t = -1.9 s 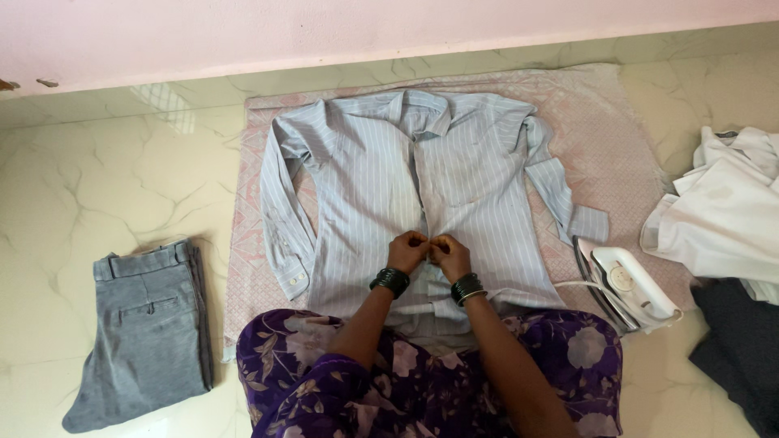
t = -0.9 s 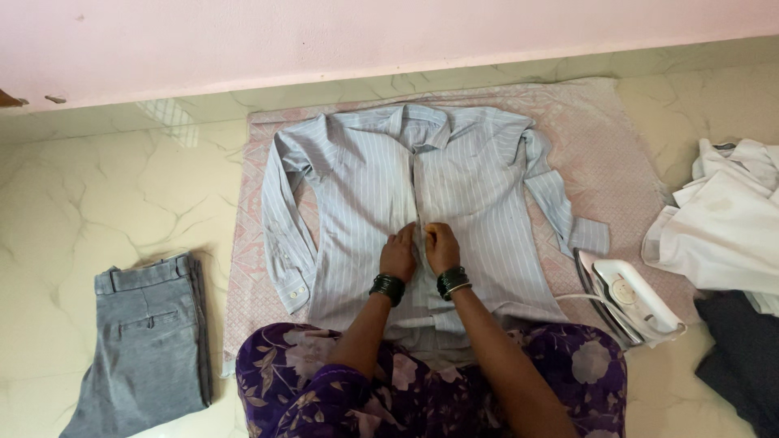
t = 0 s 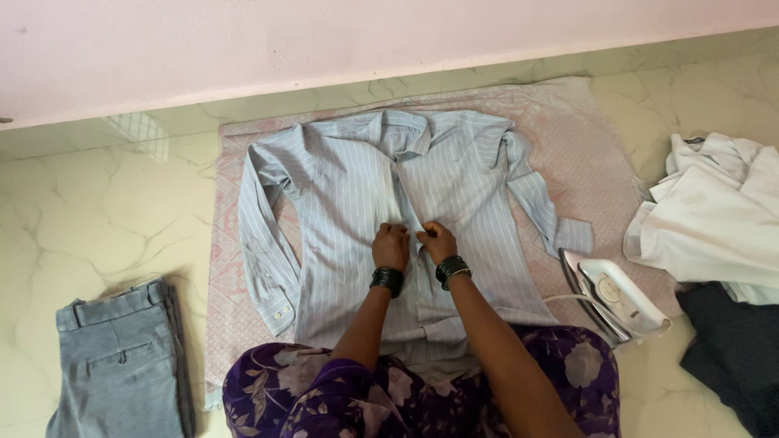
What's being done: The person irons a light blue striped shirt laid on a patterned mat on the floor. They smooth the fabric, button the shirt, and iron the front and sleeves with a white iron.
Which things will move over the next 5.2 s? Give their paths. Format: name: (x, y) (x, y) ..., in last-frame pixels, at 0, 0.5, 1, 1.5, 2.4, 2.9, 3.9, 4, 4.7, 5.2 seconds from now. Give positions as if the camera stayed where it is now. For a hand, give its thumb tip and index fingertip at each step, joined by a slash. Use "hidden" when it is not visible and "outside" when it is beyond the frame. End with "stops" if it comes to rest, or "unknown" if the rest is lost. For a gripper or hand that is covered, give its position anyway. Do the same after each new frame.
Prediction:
light blue striped shirt: (408, 223) (410, 221) (409, 222) (409, 221) (404, 227) (403, 229) (398, 206) (403, 188) (402, 199) (404, 197)
left hand: (406, 235)/(404, 231) (410, 233)/(406, 232) (411, 232)/(407, 232) (412, 233)/(405, 232) (343, 223)/(334, 214) (318, 221)/(301, 219) (274, 155)/(255, 143) (283, 148)/(249, 129) (317, 263)/(300, 265) (327, 255)/(329, 253)
right hand: (418, 233)/(421, 228) (417, 233)/(421, 227) (418, 233)/(416, 232) (416, 240)/(416, 235) (435, 235)/(434, 228) (484, 217)/(492, 213) (513, 138)/(516, 132) (516, 124)/(521, 113) (505, 238)/(524, 231) (508, 238)/(498, 240)

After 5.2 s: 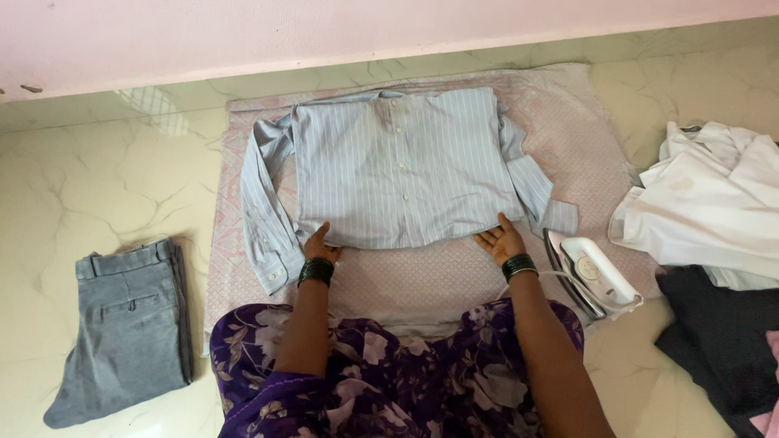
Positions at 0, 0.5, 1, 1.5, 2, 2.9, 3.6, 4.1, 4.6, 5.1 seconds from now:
light blue striped shirt: (402, 169) (401, 171) (402, 176) (400, 185) (399, 184) (402, 191) (399, 189) (399, 188) (400, 190) (403, 194)
left hand: (326, 222)/(328, 221) (377, 238)/(377, 242) (380, 252)/(377, 254) (386, 276)/(383, 275) (394, 286)/(400, 274) (318, 262)/(302, 261) (308, 254)/(295, 256) (332, 252)/(329, 263) (331, 260)/(323, 265) (376, 277)/(364, 247)
right hand: (499, 211)/(490, 214) (445, 232)/(440, 239) (444, 247)/(440, 250) (425, 275)/(433, 268) (411, 273)/(413, 266) (497, 242)/(512, 242) (490, 243)/(495, 246) (463, 257)/(464, 259) (463, 262)/(465, 272) (570, 253)/(603, 239)

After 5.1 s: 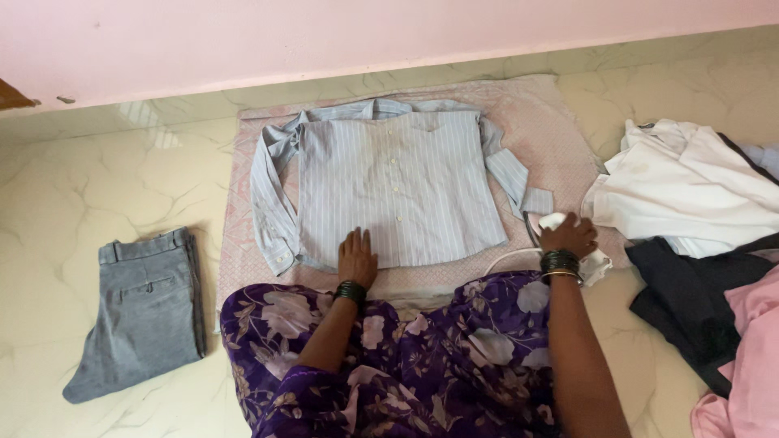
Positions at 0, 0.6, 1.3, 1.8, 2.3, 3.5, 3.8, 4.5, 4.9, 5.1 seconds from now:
white electric iron: (567, 246) (544, 230) (436, 227) (438, 222) (433, 240) (443, 240) (442, 236) (476, 223) (480, 226) (495, 221)
left hand: (375, 255)/(364, 229) (416, 272)/(414, 252) (426, 269)/(422, 254) (460, 306)/(465, 296) (461, 304)/(467, 293) (394, 265)/(395, 256) (395, 259)/(403, 249) (399, 269)/(407, 257) (396, 272)/(406, 263) (397, 272)/(405, 264)
right hand: (546, 228)/(573, 214) (554, 234)/(564, 224) (435, 223)/(446, 218) (445, 222)/(448, 208) (445, 236)/(434, 224) (569, 337)/(573, 338) (469, 218)/(471, 209) (472, 207)/(492, 209) (478, 212)/(497, 217) (491, 206)/(509, 214)

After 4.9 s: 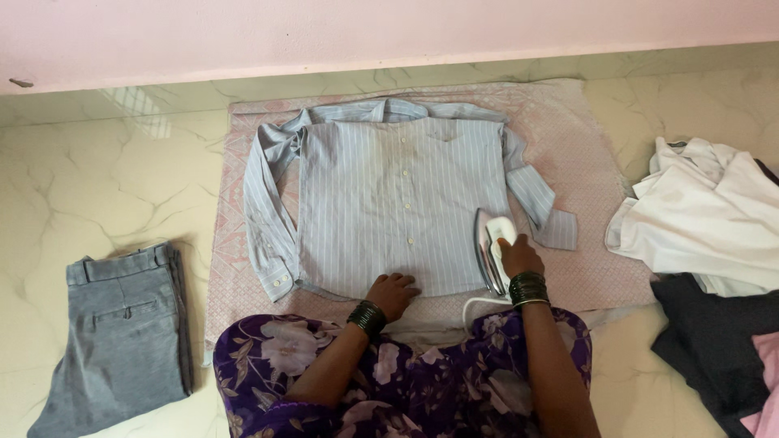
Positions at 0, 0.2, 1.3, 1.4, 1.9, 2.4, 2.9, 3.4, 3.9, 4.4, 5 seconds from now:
white electric iron: (499, 251) (515, 246) (486, 241) (483, 229) (465, 243) (448, 207) (437, 217) (431, 212) (446, 225) (440, 234) (451, 239)
left hand: (408, 302)/(418, 292) (409, 303)/(418, 293) (412, 300)/(415, 296) (412, 300)/(415, 297) (412, 302)/(415, 297) (414, 302)/(410, 301) (415, 303)/(412, 301) (413, 302)/(411, 301) (415, 303)/(414, 301) (416, 304)/(413, 303) (417, 315)/(417, 300)
right hand: (500, 240)/(520, 244) (515, 233)/(533, 242) (488, 228)/(508, 233) (484, 214)/(504, 219) (466, 230)/(486, 233) (447, 193)/(466, 196) (433, 194)/(450, 204) (425, 189)/(442, 198) (442, 203)/(459, 212) (436, 219)/(454, 221) (447, 222)/(465, 226)

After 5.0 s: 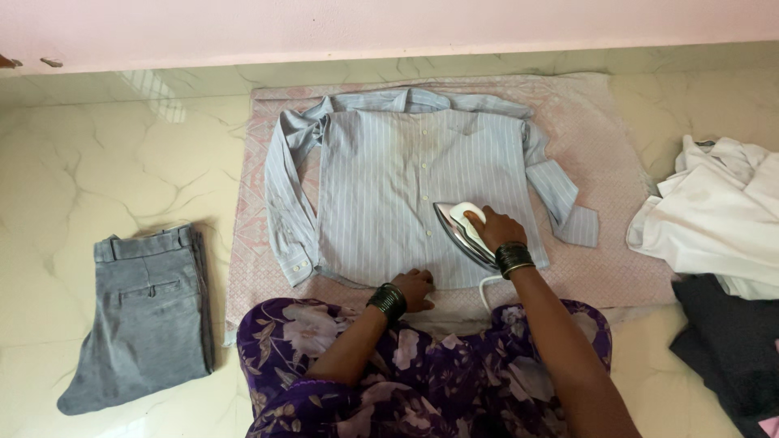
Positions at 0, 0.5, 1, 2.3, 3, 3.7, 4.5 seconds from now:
white electric iron: (467, 232) (472, 264) (469, 282) (465, 254) (522, 263) (517, 246) (498, 245)
left hand: (431, 307)/(431, 292) (410, 251)/(415, 248) (415, 280)/(421, 282) (426, 295)/(432, 291) stops
right hand: (466, 215)/(483, 220) (472, 251)/(491, 254) (469, 278)/(483, 266) (467, 233)/(471, 241) (535, 237)/(534, 248) (528, 220)/(530, 228) (502, 220)/(503, 231)

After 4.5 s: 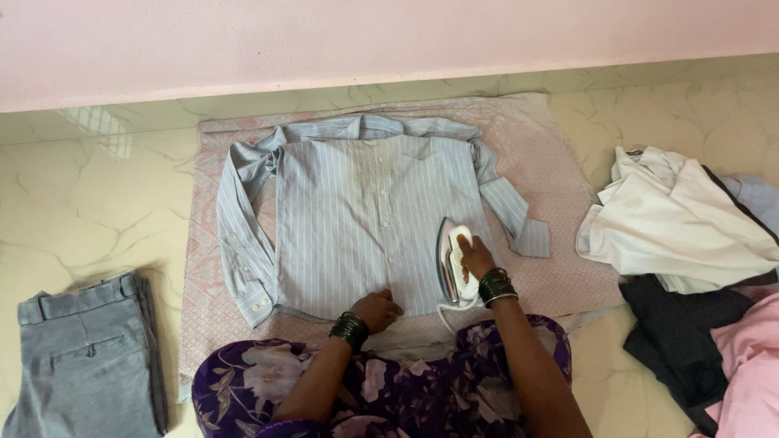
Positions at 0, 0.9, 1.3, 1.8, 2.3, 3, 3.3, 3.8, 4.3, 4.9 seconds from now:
white electric iron: (458, 262) (424, 255) (416, 241) (415, 255) (432, 246) (480, 269) (480, 261) (435, 293) stops
left hand: (394, 316)/(400, 314) (395, 317)/(400, 314) (396, 316)/(400, 314) (394, 315)/(399, 313) (394, 318)/(399, 315) (392, 318)/(397, 314) (391, 319)/(396, 316) (361, 307)/(364, 293) (261, 282)/(263, 251) (285, 262)/(278, 249)
right hand: (459, 237)/(461, 247) (418, 234)/(427, 239) (411, 219)/(423, 224) (407, 233)/(419, 239) (428, 223)/(443, 226) (483, 246)/(494, 257) (482, 234)/(492, 248) (424, 283)/(437, 272) (427, 277)/(440, 272) (430, 281)/(442, 277)

